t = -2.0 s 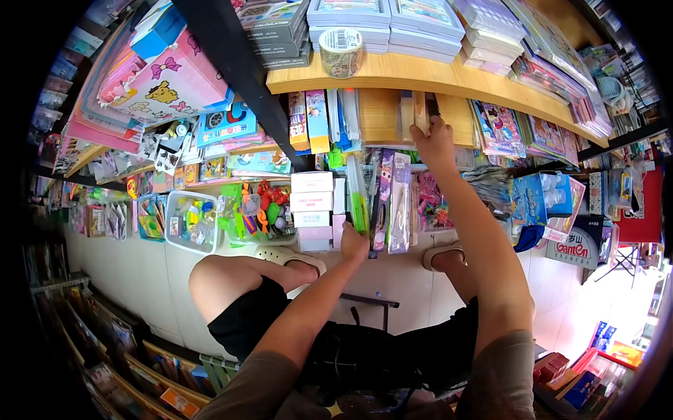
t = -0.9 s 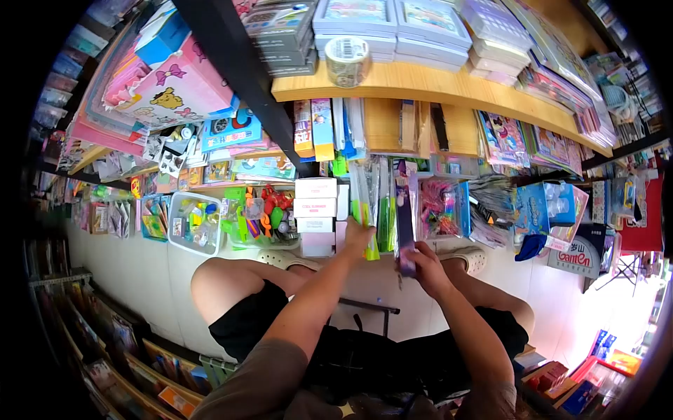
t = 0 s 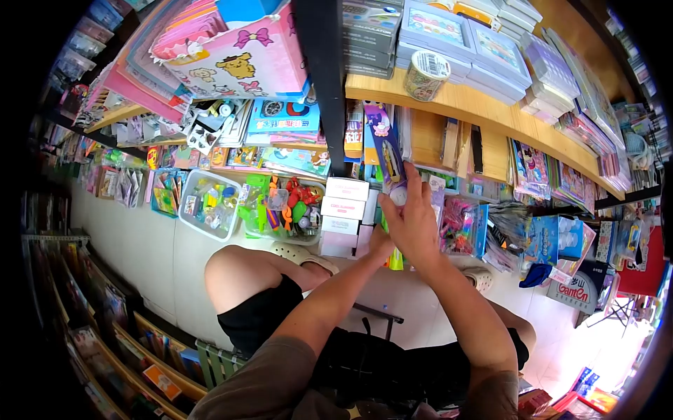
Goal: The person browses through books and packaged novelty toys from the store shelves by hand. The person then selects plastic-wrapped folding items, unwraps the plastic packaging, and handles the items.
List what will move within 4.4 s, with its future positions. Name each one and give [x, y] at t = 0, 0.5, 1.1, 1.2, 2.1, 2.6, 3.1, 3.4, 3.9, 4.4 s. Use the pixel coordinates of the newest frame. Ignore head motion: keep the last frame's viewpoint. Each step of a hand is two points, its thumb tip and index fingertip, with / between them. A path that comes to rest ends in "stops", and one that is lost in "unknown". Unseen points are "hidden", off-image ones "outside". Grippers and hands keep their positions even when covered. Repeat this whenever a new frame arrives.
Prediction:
long purple cartoon box: [386, 152] [372, 139] [358, 140] stops
bunch of wrapped neon folding fans: [395, 255] [389, 239] [403, 255] [406, 259] [418, 270] [426, 159] [402, 240] [421, 258] [445, 156] [421, 140]
wrapped green and white folding fan: hidden hidden hidden hidden hidden [405, 236] [377, 248] [388, 259] [386, 266] [378, 291]
left hand: [406, 233]/[395, 221] [398, 251]/[389, 239] [410, 282]/[407, 265] [412, 288]/[412, 271] [408, 312]/[414, 286] [393, 273]/[395, 257] [389, 241]/[394, 232] [393, 258]/[402, 251] [393, 266]/[399, 263] [388, 286]/[389, 288]
right hand: [383, 199]/[413, 163] [375, 171]/[402, 142] [436, 219]/[452, 206] [424, 248]/[436, 237] [400, 295]/[408, 270] [412, 145]/[425, 129] [384, 269]/[404, 237] [404, 286]/[418, 254] [429, 140]/[450, 124] [416, 132]/[425, 118]

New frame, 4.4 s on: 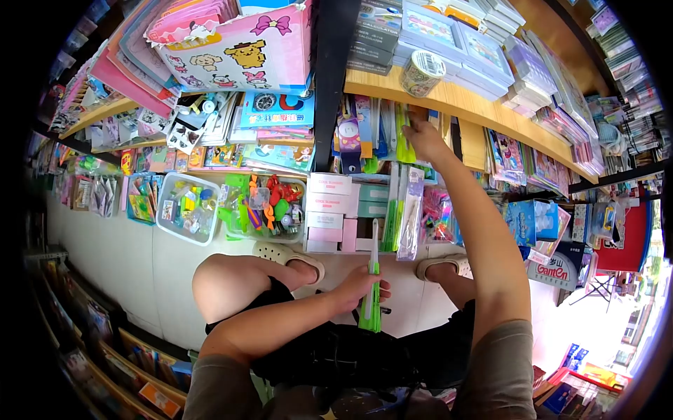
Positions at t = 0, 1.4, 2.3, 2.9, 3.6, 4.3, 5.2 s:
wrapped green and white folding fan: [372, 281] [372, 273] [372, 263] [386, 287] [409, 313] [497, 240] [445, 278]
left hand: [382, 275]/[383, 277] [380, 265]/[380, 267] [382, 260]/[383, 255] [391, 267]/[408, 278] [417, 300]/[425, 297] [451, 192]/[450, 200] [419, 155]/[434, 166]
right hand: [402, 126]/[409, 112] [425, 135]/[422, 134] [437, 121]/[434, 119] [388, 304]/[389, 300] [403, 329]/[397, 317] [478, 275]/[477, 264] [448, 324]/[445, 318]

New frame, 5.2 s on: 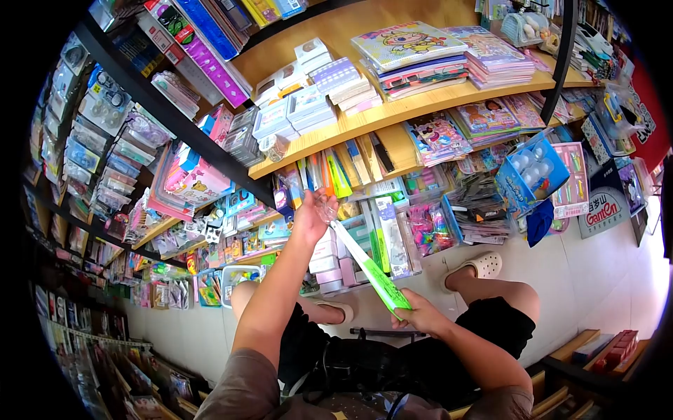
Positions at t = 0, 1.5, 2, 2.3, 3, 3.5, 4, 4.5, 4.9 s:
wrapped green and white folding fan: [368, 267] [362, 262] [362, 264] [366, 261] [372, 253] [380, 257] [375, 261] [361, 256] [349, 255]
left hand: [306, 190]/[323, 190] [292, 196]/[312, 193] [298, 193]/[319, 191] [321, 199]/[337, 195] [369, 242]/[374, 232] [387, 258]/[397, 260] [385, 262]/[397, 266] [378, 262]/[388, 256] [364, 257]/[378, 255]
right hand: [394, 310]/[392, 306] [400, 304]/[399, 291] [395, 309]/[393, 299] [394, 308]/[390, 296] [399, 304]/[399, 295] [393, 304]/[390, 295] [390, 302]/[388, 293] [392, 286]/[400, 279] [377, 280]/[388, 270]

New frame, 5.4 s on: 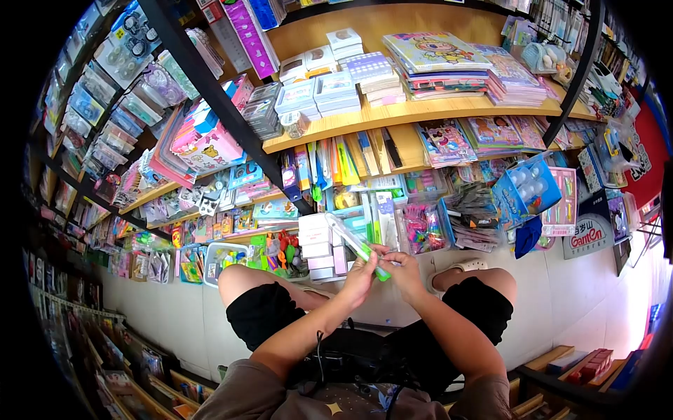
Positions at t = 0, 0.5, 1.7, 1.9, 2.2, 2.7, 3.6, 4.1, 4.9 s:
wrapped green and white folding fan: [356, 246] [345, 253] [353, 262] [378, 267] [376, 266] [365, 272] [363, 273] [366, 284] [366, 282]
left hand: [372, 252]/[381, 250] [370, 253]/[375, 246] [368, 256]/[372, 240] [368, 266]/[379, 248] [362, 259]/[357, 251] [345, 249]/[343, 248] [340, 257]/[334, 251] [339, 270]/[339, 271] [326, 265]/[324, 264]
right hand: [380, 263]/[383, 260] [382, 258]/[384, 258] [391, 238]/[395, 237] [394, 235]/[395, 235] [376, 248]/[377, 249] [362, 264]/[365, 260] [366, 274]/[361, 281] [366, 287]/[366, 294] [375, 290]/[379, 281]

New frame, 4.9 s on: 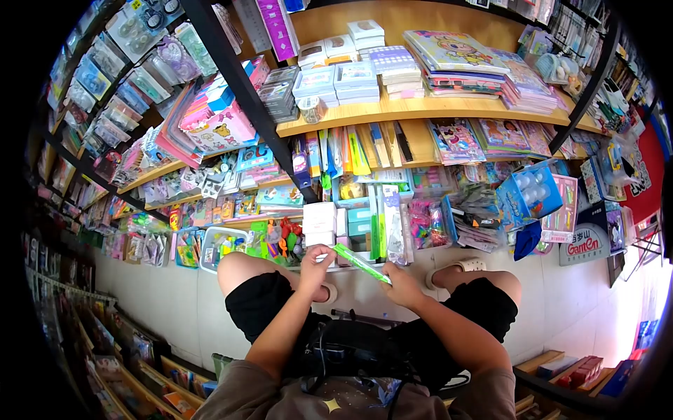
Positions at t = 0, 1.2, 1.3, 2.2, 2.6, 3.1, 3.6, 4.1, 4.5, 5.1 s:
wrapped green and white folding fan: [373, 273] [375, 263] [374, 263] [372, 265] [371, 265] [371, 274] [371, 270] [370, 267] [376, 275] [397, 254]
left hand: [334, 254]/[332, 253] [345, 252]/[344, 253] [346, 254]/[345, 255] [340, 250]/[331, 247] [316, 239]/[313, 239] [341, 252]/[337, 248] [346, 259]/[340, 258] [329, 239]/[326, 228] [356, 248]/[358, 242] [327, 156]/[323, 151]
right hand: [382, 282]/[386, 272] [386, 277]/[389, 268] [386, 277]/[390, 268] [389, 276]/[384, 271] [377, 279]/[380, 265] [374, 283]/[370, 275] [378, 282]/[379, 273] [375, 280]/[374, 278] [372, 278]/[371, 277] [387, 255]/[390, 249]

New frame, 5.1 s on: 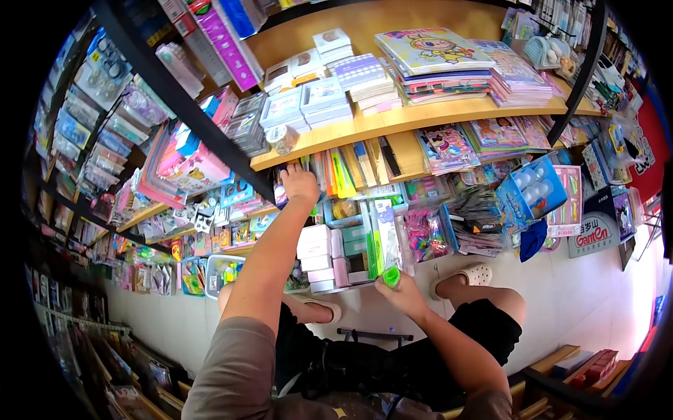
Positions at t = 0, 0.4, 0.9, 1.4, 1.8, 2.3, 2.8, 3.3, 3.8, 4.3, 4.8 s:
wrapped green and white folding fan: [391, 276] [396, 270] [399, 272] [317, 184] [306, 186] stops
yellow and white folding fan: hidden hidden [292, 274] [305, 276] [309, 278] [334, 275] [326, 272] [311, 280] [270, 272] [284, 274] [282, 275]
clear plastic wrapper with red print: hidden hidden hidden hidden hidden hidden hidden [376, 250] [314, 323] [327, 313] [323, 314]
left hand: [308, 183]/[304, 178] [304, 170]/[297, 173] [287, 314]/[283, 310] [299, 309]/[297, 304] [304, 309]/[300, 305] [320, 307]/[318, 300] [320, 301]/[325, 299] [316, 302]/[327, 307] [262, 302]/[303, 296] [293, 300]/[297, 301] [289, 291]/[289, 298]
right hand: [377, 284]/[380, 277] [388, 274]/[393, 265] [377, 278]/[375, 265] [319, 199]/[292, 183] [409, 194]/[410, 192] [434, 254]/[437, 247] [438, 250]/[440, 249] [399, 265]/[396, 251] [347, 328]/[343, 312] [360, 318]/[360, 314] [355, 322]/[357, 321]

